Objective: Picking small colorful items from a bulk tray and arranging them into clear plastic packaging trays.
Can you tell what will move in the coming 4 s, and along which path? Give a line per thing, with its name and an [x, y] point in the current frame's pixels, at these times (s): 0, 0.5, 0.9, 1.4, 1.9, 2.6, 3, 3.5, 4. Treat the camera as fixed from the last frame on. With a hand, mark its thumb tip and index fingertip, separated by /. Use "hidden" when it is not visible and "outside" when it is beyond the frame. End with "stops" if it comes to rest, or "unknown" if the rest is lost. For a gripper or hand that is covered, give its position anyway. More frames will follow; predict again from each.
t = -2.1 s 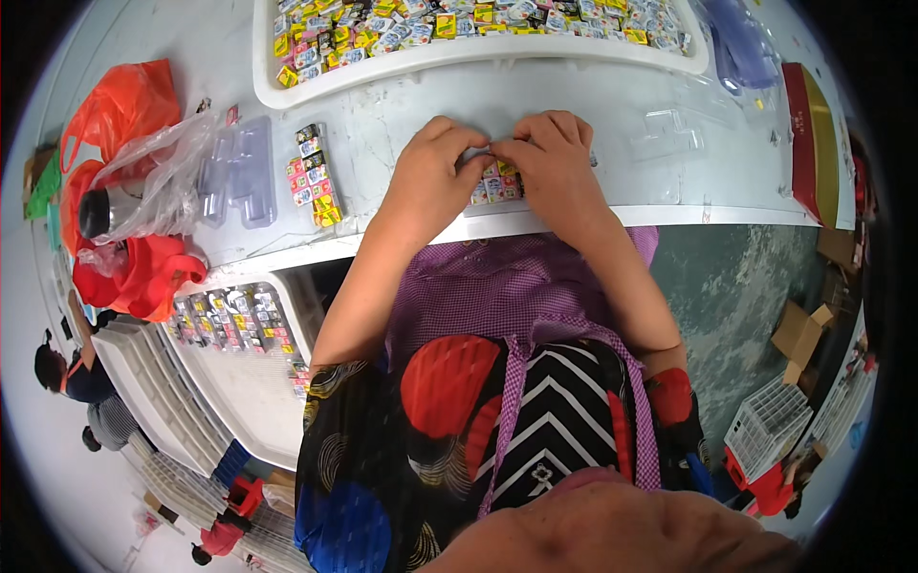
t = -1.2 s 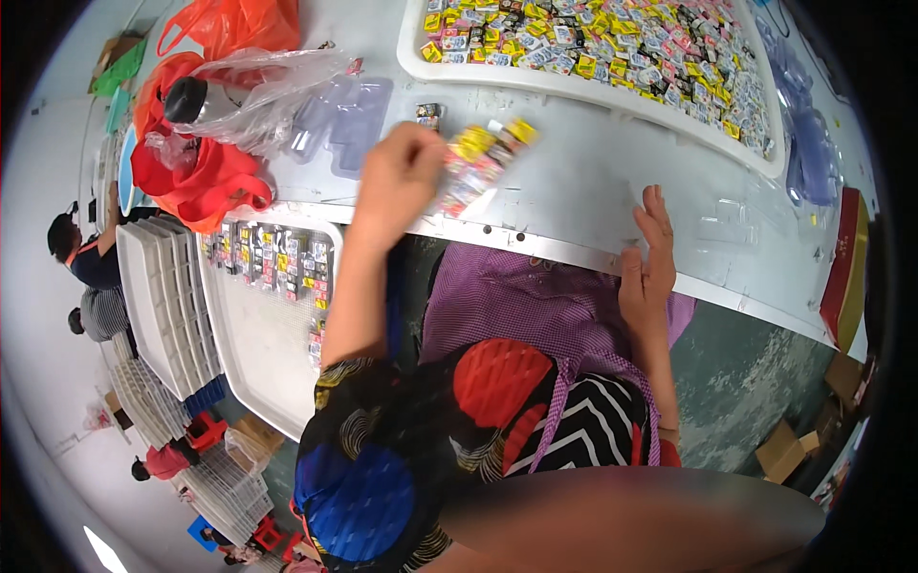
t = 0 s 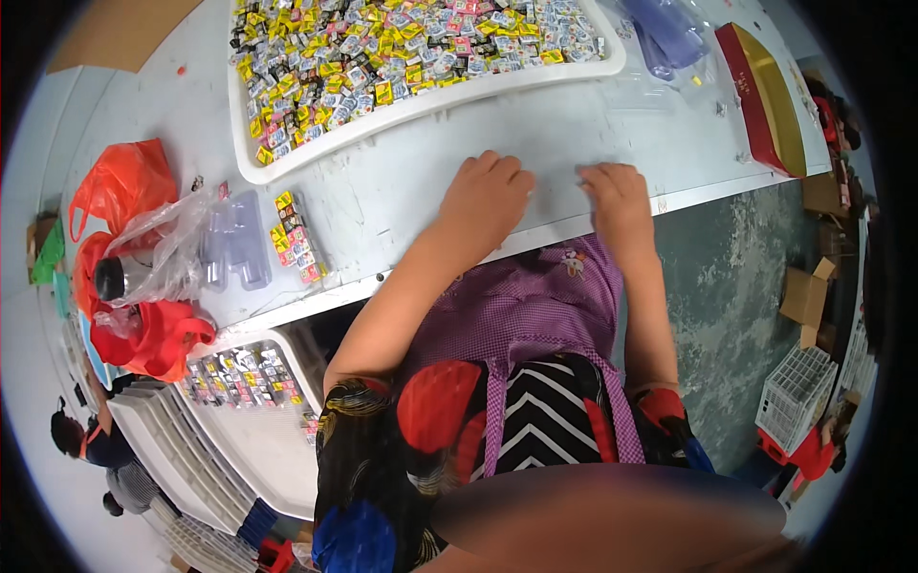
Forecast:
clear plastic blister tray: [562, 186] [480, 206] [499, 212] [466, 205] stops
small white eraser: [503, 187] [459, 197] [498, 193] [506, 197] [506, 197] hidden hidden hidden hidden
left hand: [508, 202]/[521, 186] [455, 209]/[459, 190] [487, 219]/[499, 204] [481, 133]/[485, 92] [438, 51]/[434, 35] [401, 15]/[391, 5] [468, 194]/[474, 170] [478, 211]/[484, 203] [483, 204]/[482, 193]
right hand: [590, 187]/[586, 171] [507, 224]/[498, 207] [525, 211]/[516, 194] [558, 61]/[569, 23] [499, 37]/[495, 28] [495, 206]/[484, 185] [497, 199]/[488, 187] [509, 190]/[496, 176] [517, 183]/[501, 171]

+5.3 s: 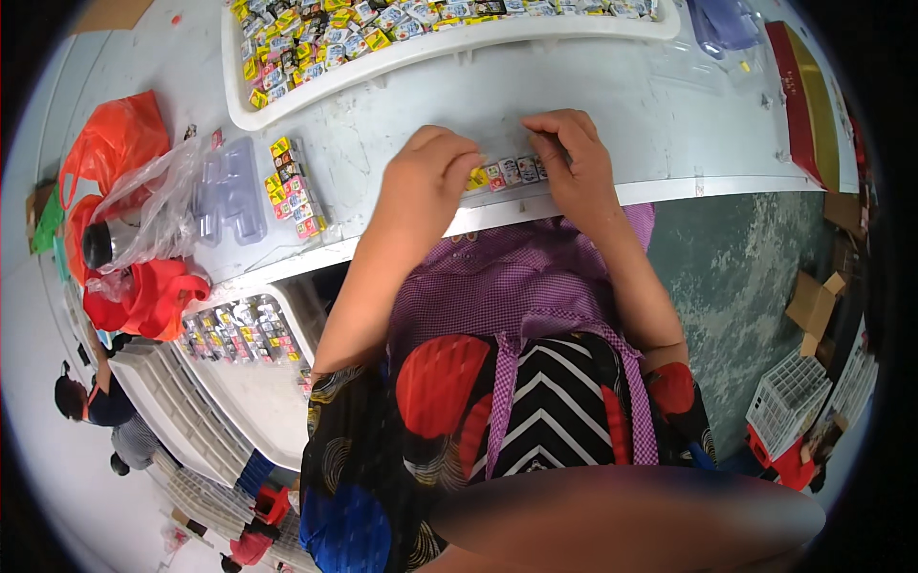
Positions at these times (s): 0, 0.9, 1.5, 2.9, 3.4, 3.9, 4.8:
left hand: [473, 165]/[473, 153] [476, 194]/[468, 185] [475, 192]/[468, 190] [470, 31]/[473, 23] [489, 8]/[481, 5] [430, 200]/[445, 194] [425, 197]/[447, 187]
right hand: [538, 139]/[527, 124] [505, 152]/[495, 138] [512, 171]/[494, 162] outside outside outside outside

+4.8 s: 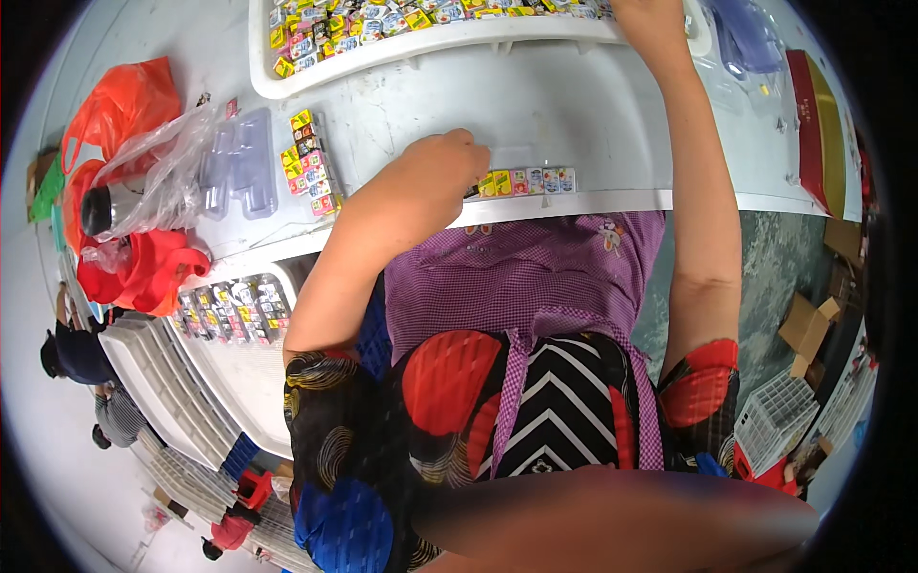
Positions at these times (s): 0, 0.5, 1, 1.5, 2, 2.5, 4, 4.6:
small black eraser: hidden [549, 97] [535, 159] [536, 153] [536, 153] [536, 153] hidden hidden
left hand: [448, 184]/[471, 176] [459, 210]/[485, 182] [455, 219]/[479, 177] [451, 226]/[481, 181] [456, 221]/[475, 167] outside outside outside
right hand: outside [564, 95]/[563, 82] [547, 157]/[533, 154] outside outside [556, 6]/outside [516, 151]/[515, 148] [514, 149]/[509, 133]

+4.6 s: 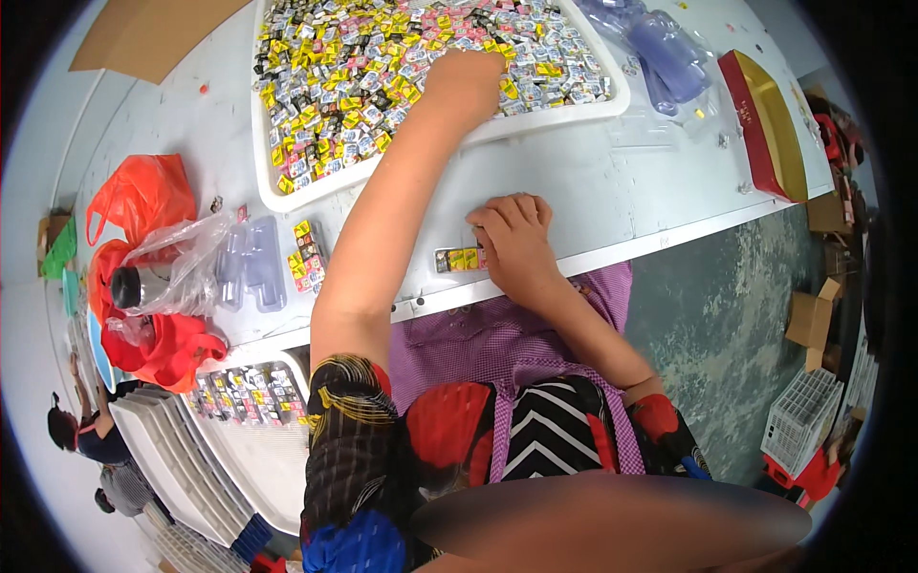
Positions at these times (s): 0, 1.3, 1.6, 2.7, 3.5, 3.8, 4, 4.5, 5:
clear plastic blister tray: [473, 255] [473, 255] [473, 255] [443, 250] stops
small black eraser: [442, 261] [442, 261] [442, 261] [416, 271] hidden hidden hidden hidden hidden
left hand: [488, 77]/[486, 72] [455, 242]/[458, 224] [446, 243]/[444, 218] [411, 253]/[406, 252] [462, 280]/[450, 243] [463, 280]/[451, 244] [464, 280]/[452, 245] stops
right hand: [480, 235]/[473, 223] [494, 261]/[488, 227] [489, 271]/[476, 235] [487, 243]/[479, 221] [465, 230]/[450, 220] [464, 227]/[453, 218] [464, 232]/[455, 221] [468, 228]/[453, 217] [472, 229]/[456, 221]

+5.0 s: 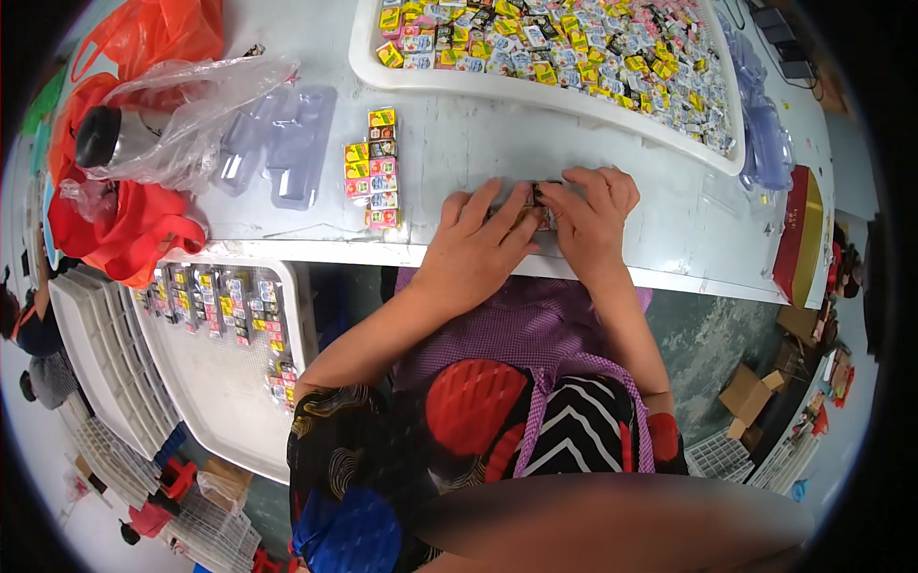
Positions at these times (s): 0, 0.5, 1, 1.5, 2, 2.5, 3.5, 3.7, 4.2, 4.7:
left hand: [524, 250]/[534, 217] [523, 250]/[532, 218] [527, 246]/[532, 215] [526, 244]/[532, 215] [525, 245]/[532, 215] [523, 243]/[531, 215] [531, 216]/[526, 177] [528, 234]/[529, 204] [506, 240]/[520, 211] [508, 245]/[519, 213]
right hand: [552, 202]/[545, 188] [548, 201]/[542, 184] [552, 201]/[544, 186] [551, 194]/[549, 180] [550, 193]/[546, 182] [544, 182]/[543, 178] [553, 218]/[557, 200] [545, 250]/[553, 220] [541, 210]/[541, 184] [540, 220]/[537, 183]

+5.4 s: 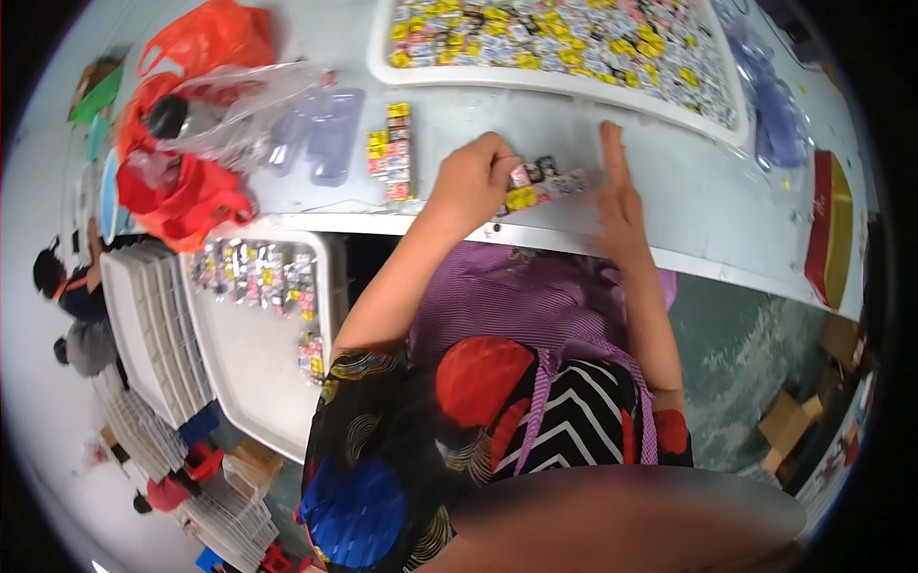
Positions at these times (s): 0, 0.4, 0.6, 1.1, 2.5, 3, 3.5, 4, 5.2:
clear plastic blister tray: [538, 188] [394, 148] [364, 147] [387, 141] stops
empty clear plastic blister tray: hidden hidden hidden hidden [601, 208] [567, 177] stops
small white eraser: [578, 180] [415, 102] [381, 101] [401, 111] hidden hidden hidden hidden hidden
small black eraser: hidden [392, 196] [363, 187] [398, 190] hidden hidden hidden hidden hidden
small black eraser: [546, 166] [382, 126] [355, 125] [381, 136] hidden hidden hidden hidden hidden
left hand: [509, 163]/[501, 164] [356, 157]/[357, 160] [329, 150]/[332, 155] [362, 159]/[360, 157] [398, 138]/[389, 104] [573, 68]/[572, 34] [549, 45]/[542, 9] [528, 38]/[533, 15] outside
right hand: [580, 195]/[594, 132] [595, 182]/[601, 130] [582, 188]/[588, 133] [426, 182]/[433, 144] [621, 214]/[622, 201] [686, 95]/[703, 76] [585, 30]/[603, 7] [578, 36]/[590, 14] [608, 161]/[602, 150]

